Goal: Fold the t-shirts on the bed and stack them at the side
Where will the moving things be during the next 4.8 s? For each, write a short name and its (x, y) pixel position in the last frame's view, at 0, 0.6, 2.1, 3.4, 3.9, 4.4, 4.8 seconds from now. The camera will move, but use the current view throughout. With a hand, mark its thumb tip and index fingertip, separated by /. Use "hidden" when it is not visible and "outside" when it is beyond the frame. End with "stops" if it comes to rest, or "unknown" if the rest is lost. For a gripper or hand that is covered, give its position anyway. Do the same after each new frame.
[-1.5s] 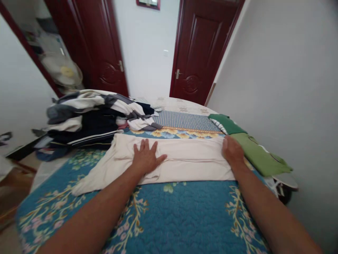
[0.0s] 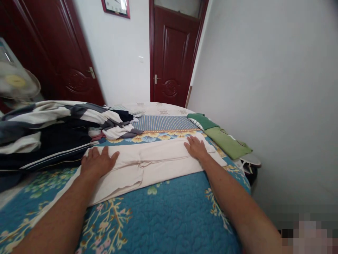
cream t-shirt: (145, 164) (145, 161) (143, 163) (141, 164) (134, 167) stops
left hand: (118, 153)/(106, 148) (120, 153)/(114, 147) (127, 167)/(123, 160) stops
right hand: (186, 143)/(188, 138) (202, 137)/(200, 136) (210, 145)/(212, 148) (207, 145)/(205, 142) (172, 155)/(169, 153) (166, 155)/(163, 151) (162, 157)/(159, 154)

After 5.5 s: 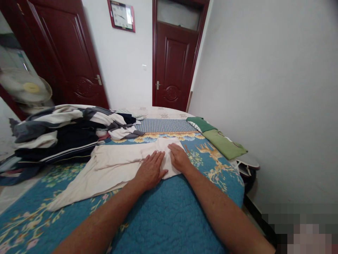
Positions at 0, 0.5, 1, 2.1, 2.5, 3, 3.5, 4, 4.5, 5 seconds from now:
cream t-shirt: (127, 165) (127, 165) (127, 164) (123, 165) (122, 164) (123, 162) (124, 163) (122, 165) (131, 165) (135, 165)
left hand: (165, 170)/(165, 155) (165, 173)/(166, 162) (165, 173)/(165, 159) (164, 172)/(164, 159) (163, 171)/(162, 159) (163, 171)/(160, 159) (164, 172)/(159, 159) stops
right hand: (170, 153)/(166, 147) (170, 148)/(175, 141) (175, 141)/(177, 137) (182, 165)/(184, 154) (184, 162)/(184, 154) (185, 162)/(184, 154) (185, 162)/(184, 153) (188, 159)/(187, 151) (184, 151)/(184, 154) (181, 151)/(182, 154)

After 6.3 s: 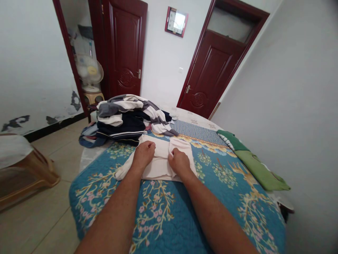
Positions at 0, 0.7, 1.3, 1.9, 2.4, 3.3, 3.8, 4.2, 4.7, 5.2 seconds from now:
left hand: (154, 144)/(156, 147) (162, 151)/(161, 149) (189, 187)/(190, 175) (187, 181)/(185, 180) (177, 168)/(177, 161) (166, 164)/(160, 166) (166, 172)/(160, 173) (164, 178)/(158, 179) (172, 155)/(175, 152) (172, 160)/(171, 152)
right hand: (172, 154)/(174, 154) (164, 158)/(164, 160) (188, 148)/(187, 146) (193, 142)/(193, 144) (181, 150)/(179, 145) (170, 139)/(169, 140) (173, 136)/(171, 138) (173, 154)/(173, 146) (164, 178)/(167, 159) (186, 168)/(184, 157)

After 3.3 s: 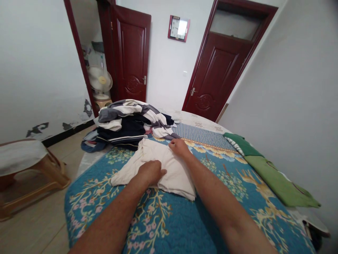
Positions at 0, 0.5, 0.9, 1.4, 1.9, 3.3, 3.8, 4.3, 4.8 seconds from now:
cream t-shirt: (160, 166) (160, 167) (161, 167) (163, 165) (162, 166) (162, 166) (162, 166) (172, 167) (190, 169)
left hand: (165, 171)/(159, 173) (164, 179)/(157, 180) (160, 187)/(153, 187) (170, 161)/(174, 157) (171, 167)/(171, 157) (172, 167)/(167, 155) (169, 164)/(166, 157) (172, 168)/(170, 162) (214, 205)/(214, 183)
right hand: (171, 144)/(170, 144) (174, 140)/(172, 143) (172, 159)/(173, 151) (161, 187)/(165, 165) (185, 176)/(184, 163) (179, 171)/(184, 159) (191, 164)/(191, 162) (195, 166)/(194, 165) (220, 164)/(217, 166)

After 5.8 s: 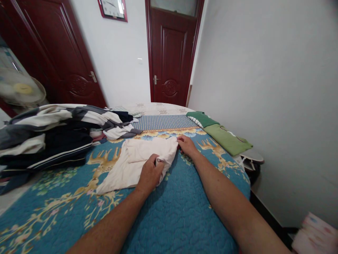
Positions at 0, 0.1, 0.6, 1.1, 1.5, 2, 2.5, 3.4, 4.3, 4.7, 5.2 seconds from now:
cream t-shirt: (144, 161) (144, 161) (148, 160) (148, 162) (149, 161) (147, 164) (151, 163) (121, 171) (129, 165) stops
left hand: (161, 162)/(162, 162) (163, 163)/(163, 160) (173, 179)/(176, 175) (177, 187)/(186, 183) (160, 185)/(163, 173) (146, 179)/(144, 183) (108, 159)/(111, 160) unknown
right hand: (177, 141)/(175, 141) (177, 141)/(175, 140) (180, 139)/(177, 140) (172, 148)/(171, 143) (174, 147)/(175, 141) (174, 172)/(177, 158) (179, 156)/(181, 160) (119, 150)/(121, 153) (147, 165)/(141, 156) (134, 179)/(132, 163) (132, 151)/(141, 144)

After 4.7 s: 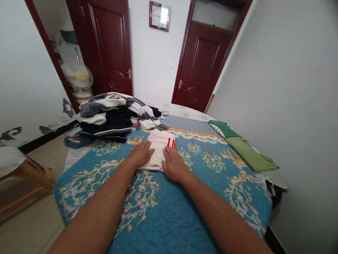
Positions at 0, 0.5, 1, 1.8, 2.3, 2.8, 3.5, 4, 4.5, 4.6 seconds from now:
cream t-shirt: (158, 150) (157, 152) (157, 153) (160, 149) (165, 142) (172, 155) (169, 157) stops
left hand: (154, 150)/(153, 145) (158, 159)/(153, 144) (154, 152)/(151, 144) (166, 179)/(169, 152) (164, 147)/(168, 141) (157, 143)/(158, 141) (148, 143)/(148, 140) (152, 144)/(149, 147) (148, 144)/(148, 145) (148, 144)/(148, 144)
right hand: (163, 163)/(162, 151) (162, 140)/(167, 137) (163, 144)/(166, 138) (169, 155)/(172, 146) (176, 148)/(180, 139) (189, 151)/(187, 151) (187, 154)/(188, 160) (188, 146)/(188, 151) (188, 149)/(187, 152) (188, 150)/(188, 152)

